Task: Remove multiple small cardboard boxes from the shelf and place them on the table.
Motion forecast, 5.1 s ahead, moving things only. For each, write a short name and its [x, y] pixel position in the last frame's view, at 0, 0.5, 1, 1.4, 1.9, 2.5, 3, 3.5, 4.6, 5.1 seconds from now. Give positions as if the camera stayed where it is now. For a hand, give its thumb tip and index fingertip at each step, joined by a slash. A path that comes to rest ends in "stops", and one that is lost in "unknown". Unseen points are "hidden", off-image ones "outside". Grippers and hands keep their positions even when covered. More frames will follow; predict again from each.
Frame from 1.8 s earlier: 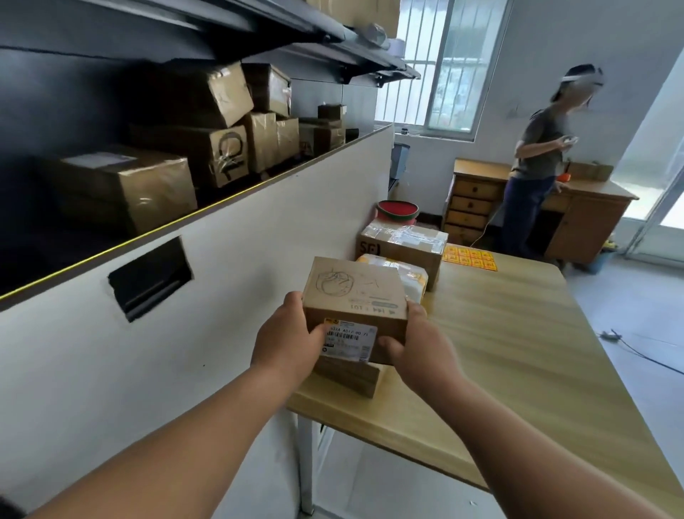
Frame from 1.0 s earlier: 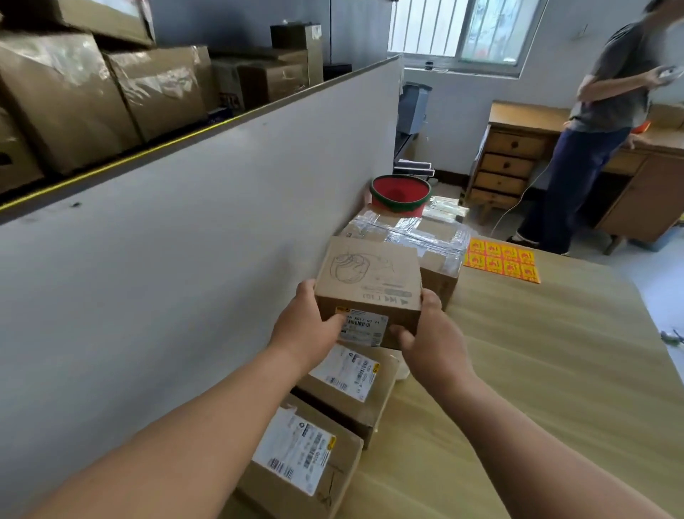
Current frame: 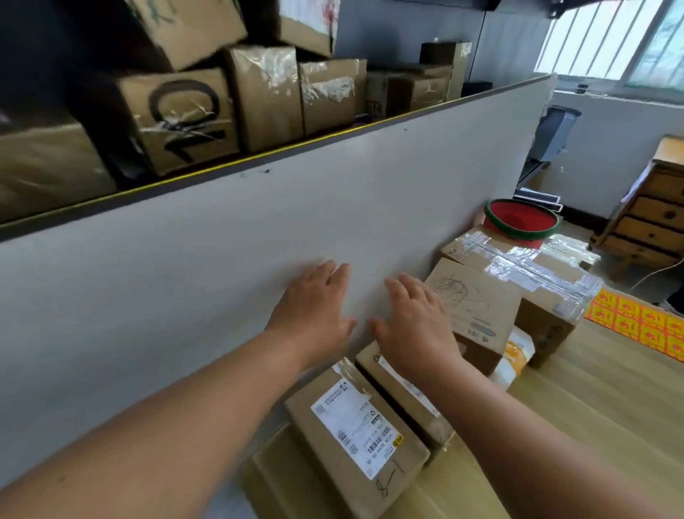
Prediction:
left hand: [362, 311]/[349, 254] outside unknown
right hand: [368, 310]/[388, 267] [49, 475]/[82, 361] unknown

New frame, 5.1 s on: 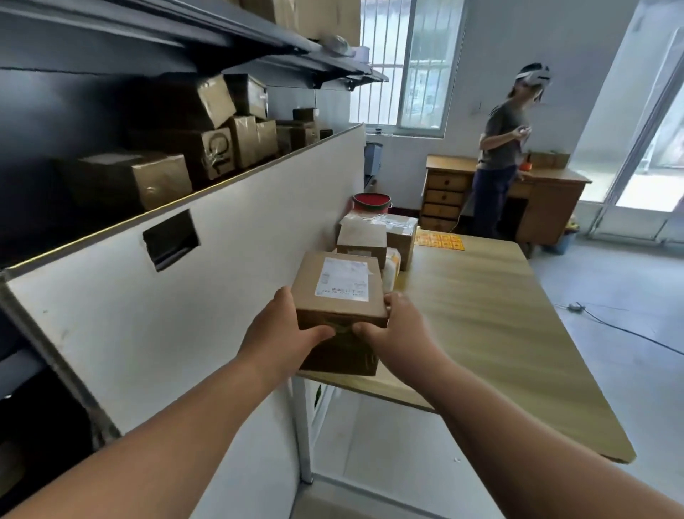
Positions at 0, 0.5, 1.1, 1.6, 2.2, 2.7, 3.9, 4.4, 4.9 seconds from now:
small cardboard box wrapped in yellowish tape: [340, 310] [349, 274] [343, 275] stops
left hand: [333, 325]/[305, 288] [349, 277]/[328, 255] [336, 287]/[319, 262] [345, 271]/[322, 242] [443, 274]/[435, 241] [659, 357]/[633, 311] [658, 273]/[626, 245] [619, 259]/[585, 240] [530, 225]/[503, 213]
right hand: [352, 325]/[370, 301] [362, 275]/[372, 262] [354, 282]/[361, 271] [359, 279]/[369, 268] [467, 289]/[480, 268] outside outside [655, 248]/[638, 234] [557, 221]/[542, 209]

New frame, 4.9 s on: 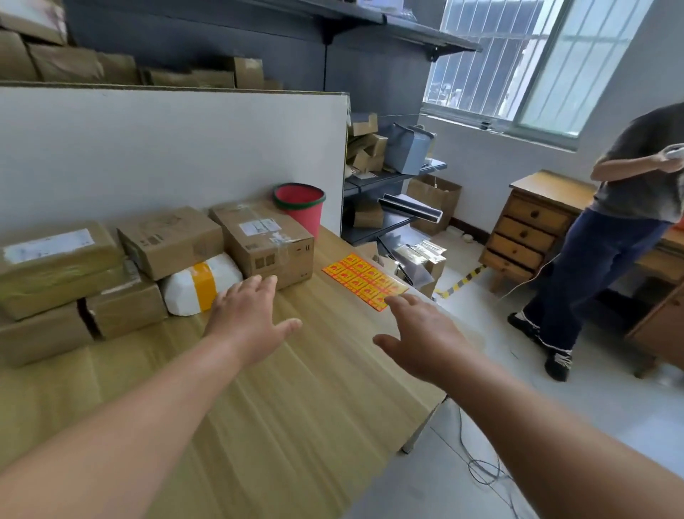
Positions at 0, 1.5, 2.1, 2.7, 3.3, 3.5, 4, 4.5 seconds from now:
large SF cardboard box: [263, 242] [262, 240] [289, 261] [300, 325] [276, 359] [285, 351] [281, 344] [270, 334]
left hand: [302, 312]/[271, 266] [260, 242]/[245, 249] [288, 267]/[276, 270] [301, 354]/[283, 358] [294, 418]/[290, 414] [284, 411]/[288, 387] [300, 377]/[271, 334] [314, 339]/[286, 309]
right hand: [371, 331]/[383, 292] [294, 234]/[298, 238] [327, 253]/[331, 256] [353, 327]/[360, 331] [342, 338]/[346, 334] [315, 355]/[318, 320] [353, 348]/[326, 315] [345, 322]/[326, 292]

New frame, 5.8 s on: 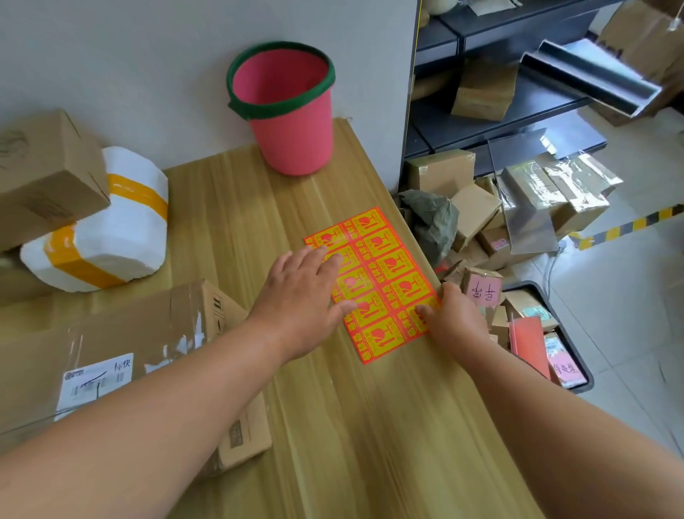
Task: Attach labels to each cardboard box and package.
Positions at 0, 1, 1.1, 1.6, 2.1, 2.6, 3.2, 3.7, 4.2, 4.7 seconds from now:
sheet of red and yellow fragile stickers: [374, 281] [281, 246] [222, 246] outside outside outside outside outside outside outside
left hand: [358, 294]/[339, 243] [142, 290]/[113, 221] [30, 290]/[22, 228] outside unknown
right hand: [418, 304]/[436, 298] [353, 251]/[353, 258] [292, 259]/[294, 265] outside outside outside unknown

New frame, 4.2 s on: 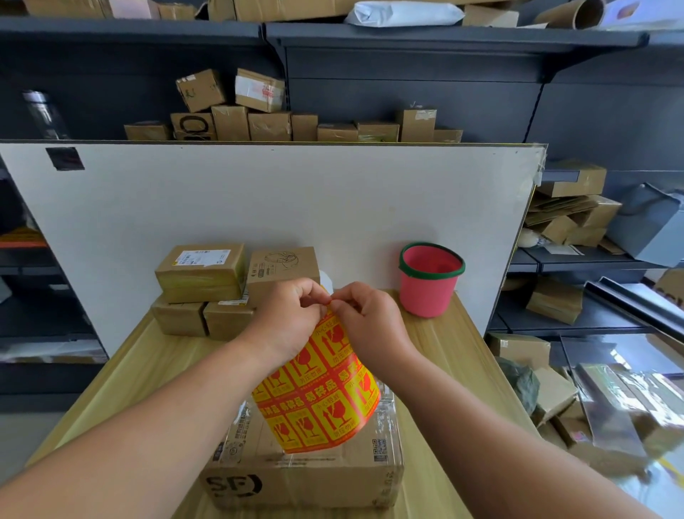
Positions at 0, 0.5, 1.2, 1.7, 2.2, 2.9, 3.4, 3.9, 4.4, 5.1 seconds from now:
sheet of red and yellow fragile stickers: [316, 385] [315, 384] [168, 378] [138, 423] [154, 449] stops
single red and yellow fragile sticker: hidden [338, 305] [211, 291] [196, 335] [186, 349] [252, 363] [355, 350] [389, 372] [374, 400] [374, 402]
left hand: [325, 303]/[334, 303] [317, 302]/[332, 300] [132, 318]/[146, 312] [90, 396]/[102, 387] [169, 368]/[169, 359] [243, 349]/[240, 348] [323, 344]/[322, 337] [345, 377]/[347, 366] [353, 400]/[354, 385] [363, 395]/[364, 375]
right hand: [334, 301]/[325, 307] [347, 292]/[341, 301] [236, 284]/[225, 288] [208, 328]/[198, 332] [204, 346]/[195, 347] [270, 348]/[271, 353] [364, 348]/[366, 352] [398, 370]/[401, 374] [386, 390]/[386, 396] [384, 392]/[384, 379]

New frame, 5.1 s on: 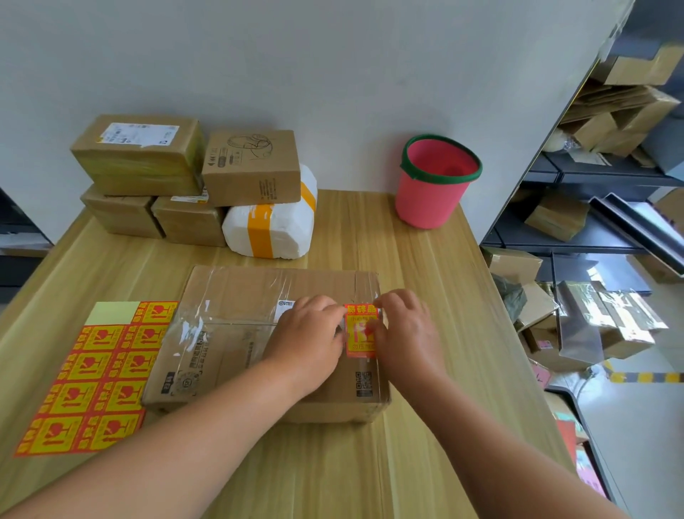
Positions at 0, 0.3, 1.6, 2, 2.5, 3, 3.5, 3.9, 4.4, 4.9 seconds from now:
large SF cardboard box: [269, 342] [269, 342] [276, 348] [319, 348] [433, 277] [443, 246] stops
single red and yellow fragile sticker: [361, 330] [359, 329] [361, 330] [406, 329] [509, 264] [506, 232] [504, 227] stops
left hand: [348, 322]/[351, 298] [355, 333]/[352, 295] [205, 399]/[147, 321] [248, 378]/[224, 335] [391, 292]/[351, 257] [412, 259]/[370, 230] [398, 233]/[358, 203] [271, 193]/[233, 168] [220, 165]/[200, 160] [208, 166]/[198, 168]
right hand: [374, 318]/[375, 303] [367, 331]/[366, 301] [320, 407]/[369, 370] [367, 401]/[404, 372] [490, 314]/[516, 293] [492, 272]/[515, 251] [471, 229]/[504, 208] [339, 205]/[358, 181] [279, 162]/[307, 160] [282, 187]/[291, 183]

